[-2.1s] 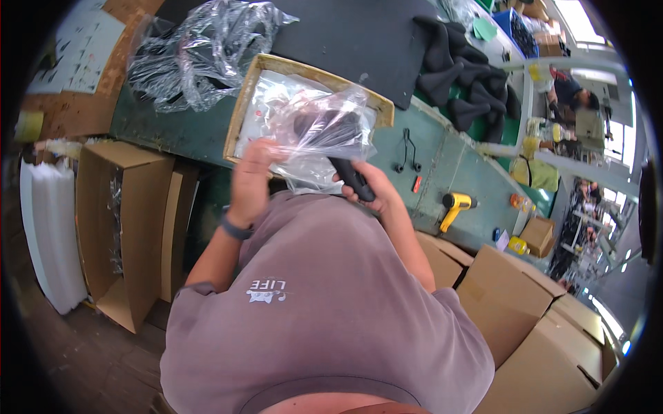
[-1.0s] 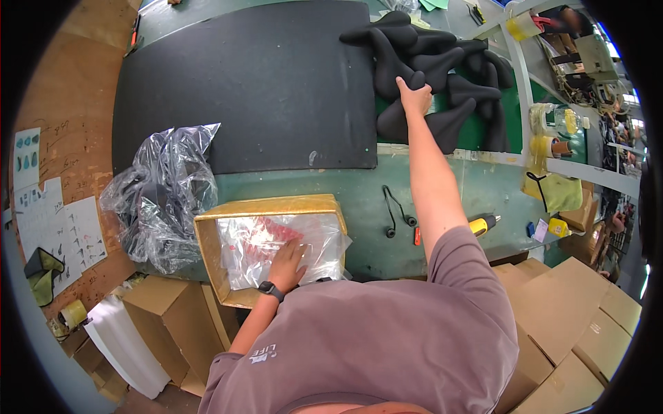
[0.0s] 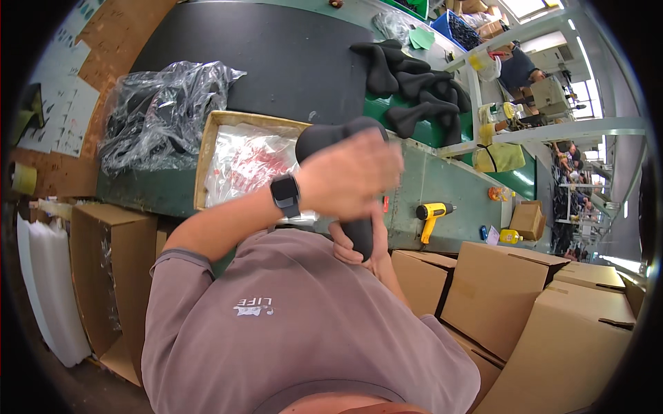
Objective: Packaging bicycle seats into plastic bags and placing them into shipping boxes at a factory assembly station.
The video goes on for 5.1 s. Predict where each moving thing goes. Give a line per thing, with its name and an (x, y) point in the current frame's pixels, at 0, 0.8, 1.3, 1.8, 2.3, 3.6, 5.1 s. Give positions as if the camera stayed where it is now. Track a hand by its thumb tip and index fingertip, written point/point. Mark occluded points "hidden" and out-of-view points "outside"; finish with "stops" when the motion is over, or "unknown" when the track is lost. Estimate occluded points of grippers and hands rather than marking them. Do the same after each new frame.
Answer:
black bicycle seat: (345, 171) (302, 200) (329, 192) (356, 199) (366, 186) (335, 141) (214, 88)
clear plastic bag: hidden hidden hidden (252, 174) (264, 176) (333, 126) (212, 87)
left hand: (380, 201)/(399, 174) (245, 204)/(269, 164) (289, 164)/(293, 159) (294, 195)/(286, 185) (270, 213)/(266, 211) (348, 165)/(354, 166) (338, 100)/(327, 58)
right hand: (377, 199)/(332, 203) (326, 270)/(356, 208) (326, 260)/(361, 212) (345, 259)/(380, 222) (370, 219)/(350, 211) (347, 161)/(362, 141) (436, 103)/(438, 101)

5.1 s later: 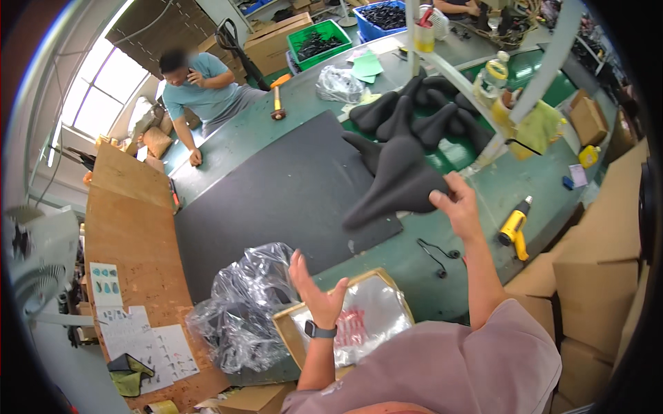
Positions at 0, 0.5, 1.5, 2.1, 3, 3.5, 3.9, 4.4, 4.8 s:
black bicycle seat: (399, 181) (386, 366) (403, 379) (399, 388) (394, 378) (388, 365) (388, 363) (383, 332) (395, 359)
left hand: (346, 273)/(304, 254) (389, 399)/(397, 366) outside/(386, 387) (416, 389)/(423, 374) (383, 411)/(359, 388) (448, 375)/(423, 354) (440, 365)/(414, 342) (460, 395)/(455, 367) (393, 352)/(359, 334)
right hand: (432, 193)/(433, 181) (395, 385)/(416, 326) (420, 403)/(394, 368) (430, 382)/(399, 403) (428, 375)/(394, 404) (427, 366)/(389, 381) (422, 363)/(397, 386) (435, 339)/(402, 343) (421, 350)/(392, 373)

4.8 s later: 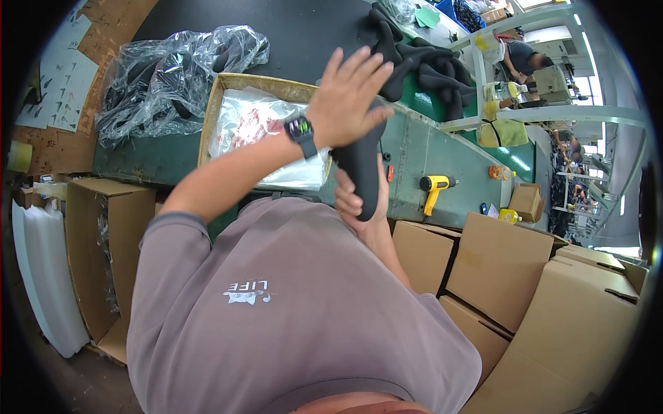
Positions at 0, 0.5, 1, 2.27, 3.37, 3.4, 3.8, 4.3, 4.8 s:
black bicycle seat: (357, 145) (368, 129) (360, 121) (357, 158) (324, 191) (326, 189) (339, 184) stops
black metal seat rail with springs: hidden hidden hidden hidden (377, 156) (375, 164) (367, 189) (362, 169) (357, 167)
left hand: (392, 112)/(390, 67) (366, 160)/(337, 83) (350, 150)/(293, 70) (377, 123)/(366, 105) (339, 190)/(358, 199) (341, 190)/(360, 198) (347, 188)/(366, 197) stops
right hand: (384, 154)/(348, 158) (386, 154)/(360, 171) (378, 151)/(329, 174) (404, 182)/(381, 169) (377, 155)/(387, 150) (379, 160)/(387, 157) (366, 180)/(377, 184) (361, 163)/(372, 166) (357, 160)/(365, 162)

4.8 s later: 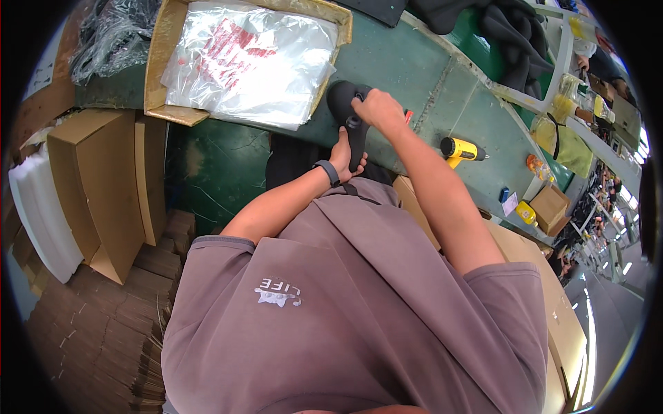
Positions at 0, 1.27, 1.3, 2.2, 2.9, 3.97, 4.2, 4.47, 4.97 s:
black bicycle seat: (350, 112) (380, 117) (380, 113) (321, 24) outside outside hidden hidden hidden
black bicycle seat: (443, 6) (443, 6) (443, 6) (443, 6) (443, 6) (476, 21) (322, 13) (161, 129) (178, 149)
clear plastic bag: (251, 64) (255, 50) (257, 49) (289, 39) outside outside hidden hidden hidden
clear plastic bag: hidden hidden hidden hidden (266, 35) (224, 61) stops
black metal seat rail with springs: (357, 109) (400, 78) stops
left hand: (341, 125)/(361, 145) (269, 78)/(271, 82) (264, 76)/(267, 80) (150, 122)/(174, 110) (252, 48)/(258, 40) (263, 158)/(293, 114) (243, 287)/(303, 231) (120, 0)/outside (130, 202)/(98, 161)
right hand: (359, 100)/(372, 103) (359, 147)/(350, 149) (355, 147)/(348, 146) (236, 75)/(238, 68) (436, 17)/(451, 21) (375, 97)/(367, 52) (244, 150)/(255, 132) (175, 240)/(188, 210) (244, 180)/(184, 201)

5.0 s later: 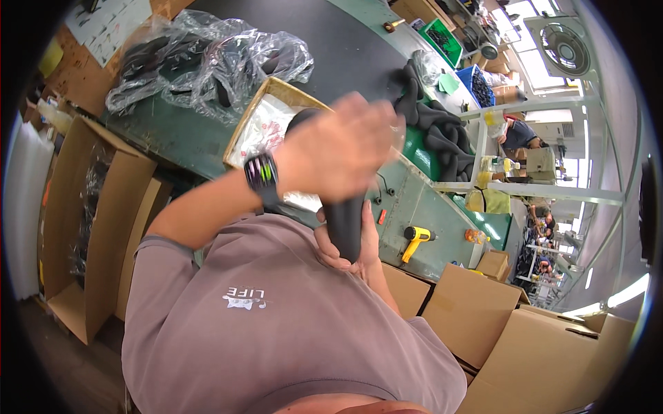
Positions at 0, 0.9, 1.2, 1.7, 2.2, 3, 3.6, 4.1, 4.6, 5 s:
black bicycle seat: (340, 176) (349, 173) (371, 172) (424, 214) (376, 204) (335, 157) (311, 147) (190, 56) (245, 54) hidden
clear plastic bag: (288, 151) (288, 151) (288, 151) (288, 151) (301, 159) (293, 168) (305, 144) (196, 57) (247, 52) hidden
clear plastic bag: hidden hidden hidden hidden hidden hidden hidden (279, 158) (313, 161) (329, 161)
left hand: (370, 173)/(383, 146) (344, 122)/(355, 120) (371, 148)/(376, 126) (328, 187)/(321, 182) (314, 178)/(308, 178) (301, 155)/(305, 161) (294, 182)/(288, 188) (181, 71)/(192, 71) (337, 193)/(331, 180) (318, 153)/(313, 141)
right hand: (375, 199)/(326, 212) (378, 200)/(334, 214) (386, 197)/(347, 204) (403, 246)/(387, 229) (352, 222)/(357, 220) (327, 178)/(325, 174) (312, 170)/(326, 152) (293, 173)/(298, 156) (336, 195)/(335, 196) (366, 188)/(359, 193)

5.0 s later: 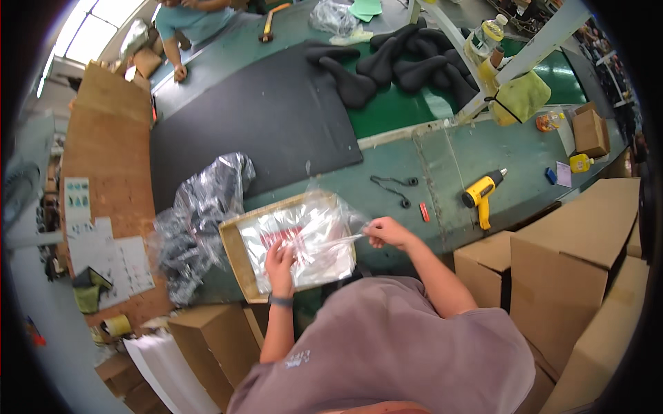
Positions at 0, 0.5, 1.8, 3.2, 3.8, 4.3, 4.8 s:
black bicycle seat: (417, 73) (417, 73) (329, 268) (359, 249) (316, 256) (278, 302) (188, 287)
clear plastic bag: (316, 233) (291, 251) (261, 285) (290, 244) (289, 268) (249, 299) (192, 275)
left hand: (290, 253)/(282, 242) (311, 269)/(301, 258) (342, 242)/(340, 218) (329, 250)/(317, 244) (277, 281)/(275, 274) (241, 305)/(243, 302) (201, 289)/(203, 278)
right hand: (363, 230)/(364, 235) (430, 69)/(429, 52) (363, 261)/(335, 296) (365, 281)/(370, 270) (332, 284)/(330, 264) (312, 300)/(284, 278) (240, 322)/(229, 313)

